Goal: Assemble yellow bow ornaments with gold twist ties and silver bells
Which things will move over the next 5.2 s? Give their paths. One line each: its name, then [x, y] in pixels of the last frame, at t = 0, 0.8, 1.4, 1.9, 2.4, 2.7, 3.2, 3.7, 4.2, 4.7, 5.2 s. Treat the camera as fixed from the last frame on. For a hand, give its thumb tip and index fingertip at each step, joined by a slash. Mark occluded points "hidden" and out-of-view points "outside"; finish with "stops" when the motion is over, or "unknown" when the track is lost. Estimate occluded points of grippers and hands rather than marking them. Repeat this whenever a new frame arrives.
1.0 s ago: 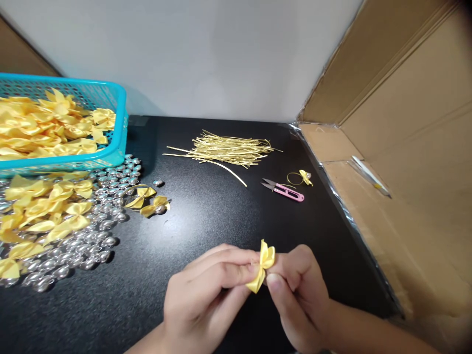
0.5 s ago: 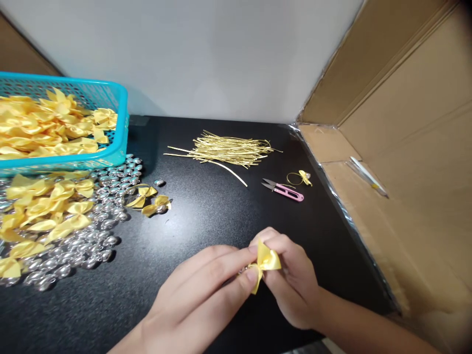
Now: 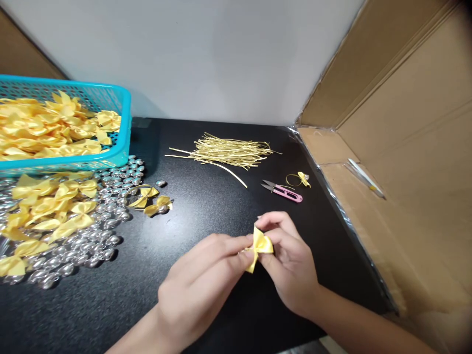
yellow satin bow with silver bell: [257, 248] [256, 254] [258, 252] [256, 254] [263, 260] [263, 259] [259, 247] [257, 246] [261, 257] stops
needle with yellow thread: hidden [261, 241] [261, 241] [261, 241] [271, 219] [275, 217] [282, 214] [287, 210] [287, 210] [295, 219] [292, 226]
left hand: [244, 263]/[261, 259] [262, 264]/[252, 269] [261, 258]/[252, 262] [264, 264]/[254, 265] [268, 264]/[259, 269] [270, 264]/[262, 268] [260, 249]/[257, 257] [257, 246]/[255, 255] [263, 253]/[258, 265] [262, 254]/[251, 263] [275, 263]/[268, 252]
right hand: [257, 245]/[256, 247] [262, 230]/[259, 234] [263, 228]/[252, 228] [263, 228]/[262, 230] [275, 208]/[275, 209] [280, 203]/[281, 200] [289, 198]/[288, 197] [296, 194]/[294, 195] [296, 193]/[295, 191] [306, 197]/[303, 195] [303, 197]/[302, 195]

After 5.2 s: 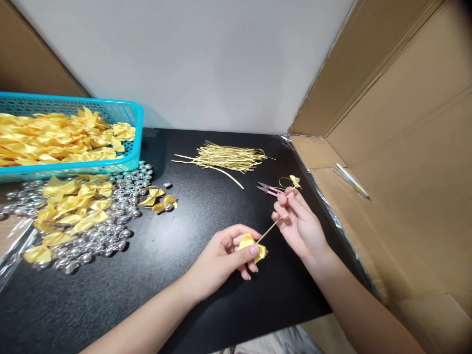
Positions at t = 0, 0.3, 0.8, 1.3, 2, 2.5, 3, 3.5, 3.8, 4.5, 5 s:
yellow satin bow with silver bell: [252, 247] [251, 246] [249, 245] [253, 249] [234, 257] [241, 242] [246, 241] [248, 241] [244, 243] [246, 240] [243, 234]
needle with yellow thread: [280, 218] [278, 218] [277, 219] [277, 220] [253, 242] hidden hidden hidden hidden hidden hidden
left hand: [265, 248]/[260, 243] [262, 246]/[253, 247] [263, 250]/[255, 238] [260, 249]/[260, 237] [242, 256]/[253, 252] [242, 230]/[244, 244] [247, 238]/[245, 250] [251, 244]/[250, 229] [251, 251]/[250, 232] [253, 257]/[247, 227] [252, 246]/[247, 232]
right hand: [288, 193]/[289, 192] [289, 190]/[292, 191] [292, 188]/[294, 191] [292, 189]/[294, 192] [242, 249]/[235, 248] [248, 235]/[249, 243] [249, 231]/[251, 239] [250, 232]/[252, 239] [252, 234]/[252, 241] [249, 232]/[250, 240] [246, 235]/[250, 243]

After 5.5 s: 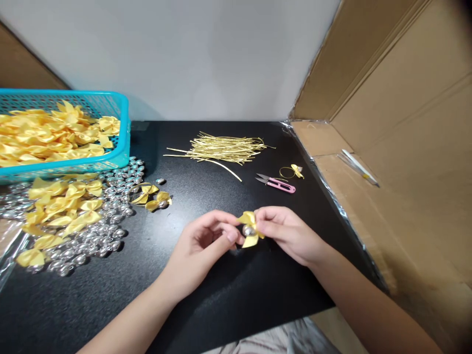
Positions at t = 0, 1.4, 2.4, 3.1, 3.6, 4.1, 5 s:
yellow satin bow with silver bell: [249, 229] [239, 241] [240, 235] [243, 229] [242, 231] [242, 231] [239, 235]
left hand: [239, 232]/[240, 229] [234, 239]/[234, 244] [234, 225]/[233, 229] [241, 226]/[231, 222] [238, 230]/[231, 225] [244, 233]/[238, 237] [249, 235]/[237, 235]
right hand: [254, 224]/[262, 231] [238, 233]/[244, 246] [248, 233]/[251, 244] [247, 223]/[248, 235] [244, 223]/[246, 238] [245, 224]/[248, 237] [245, 228]/[248, 244]

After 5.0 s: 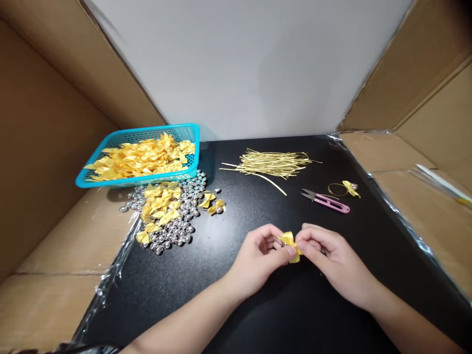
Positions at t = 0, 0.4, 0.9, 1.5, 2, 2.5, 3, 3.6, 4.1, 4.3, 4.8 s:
yellow satin bow with silver bell: [290, 247] [289, 244] [289, 244] [288, 252] [292, 247] [289, 251] [296, 258] [283, 246] [281, 242] [286, 248] [286, 252]
gold twist tie: [267, 178] [267, 178] [267, 178] [267, 178] [267, 178] [267, 178] [267, 178] [267, 178] [263, 178] [264, 186] [269, 231]
needle with yellow thread: hidden hidden [324, 218] [328, 232] [335, 228] [335, 230] [315, 224] [299, 227] [297, 205] stops
left hand: [303, 249]/[287, 246] [301, 247]/[284, 247] [302, 249]/[300, 245] [295, 248]/[301, 244] [303, 250]/[299, 245] [287, 250]/[288, 256] [291, 260]/[291, 261] [295, 295]/[290, 251] [299, 300]/[295, 253] [300, 309]/[305, 268] [245, 195]/[261, 198]
right hand: [296, 241]/[298, 258] [292, 244]/[293, 251] [316, 216]/[306, 220] [341, 197]/[331, 200] [344, 195]/[336, 194] [333, 207]/[322, 204] [307, 209]/[299, 205] [292, 201]/[289, 196] [273, 185]/[276, 175] unknown

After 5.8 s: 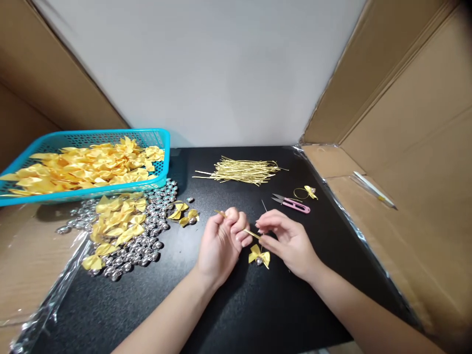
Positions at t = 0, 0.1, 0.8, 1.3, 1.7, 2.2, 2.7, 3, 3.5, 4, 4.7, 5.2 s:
gold twist tie: [246, 231] [249, 232] [260, 240] [264, 246] [264, 245] [264, 245] [264, 242] [264, 243] [261, 241] [251, 234] [267, 208] [264, 211]
left hand: [231, 211]/[230, 230] [232, 210]/[231, 229] [258, 232]/[251, 250] [259, 238]/[255, 254] [259, 238]/[257, 253] [265, 238]/[259, 252] [262, 237]/[260, 250] [263, 240]/[260, 252] [257, 237]/[254, 250] [257, 233]/[255, 245] [262, 238]/[260, 243] [259, 233]/[259, 233]
right hand: [257, 240]/[256, 229] [257, 247]/[255, 236] [275, 242]/[277, 261] [270, 247]/[279, 263] [270, 248]/[278, 263] [268, 245]/[276, 260] [268, 245]/[276, 260] [267, 243]/[274, 259] [265, 238]/[264, 244] [262, 235]/[259, 238] [274, 224]/[270, 229] [270, 229]/[268, 235]

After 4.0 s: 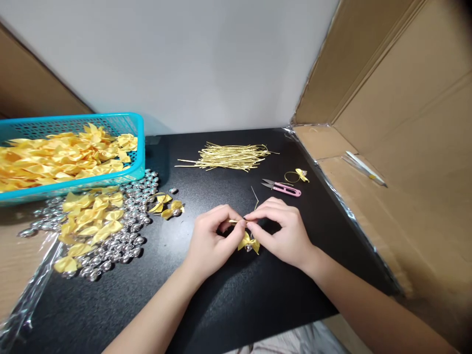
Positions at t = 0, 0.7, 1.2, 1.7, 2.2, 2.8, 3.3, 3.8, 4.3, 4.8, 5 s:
gold twist tie: [237, 222] [254, 195] [250, 197] [247, 200] [246, 199] [247, 202] [250, 210] [272, 246] [271, 250] [267, 234] [264, 235]
left hand: [244, 221]/[242, 234] [249, 225]/[248, 231] [245, 221]/[246, 221] [246, 222]/[245, 228] [243, 219]/[244, 226] [245, 224]/[245, 229] [244, 226]/[247, 227] [256, 241]/[263, 241] [252, 240]/[260, 240] [254, 234]/[252, 233] [253, 233]/[252, 239]
right hand: [249, 222]/[246, 226] [262, 210]/[258, 216] [257, 216]/[255, 222] [256, 216]/[254, 223] [253, 216]/[252, 220] [252, 217]/[253, 221] [261, 214]/[257, 208] [259, 237]/[266, 244] [261, 243]/[265, 245] [258, 233]/[263, 236] [256, 230]/[260, 234]

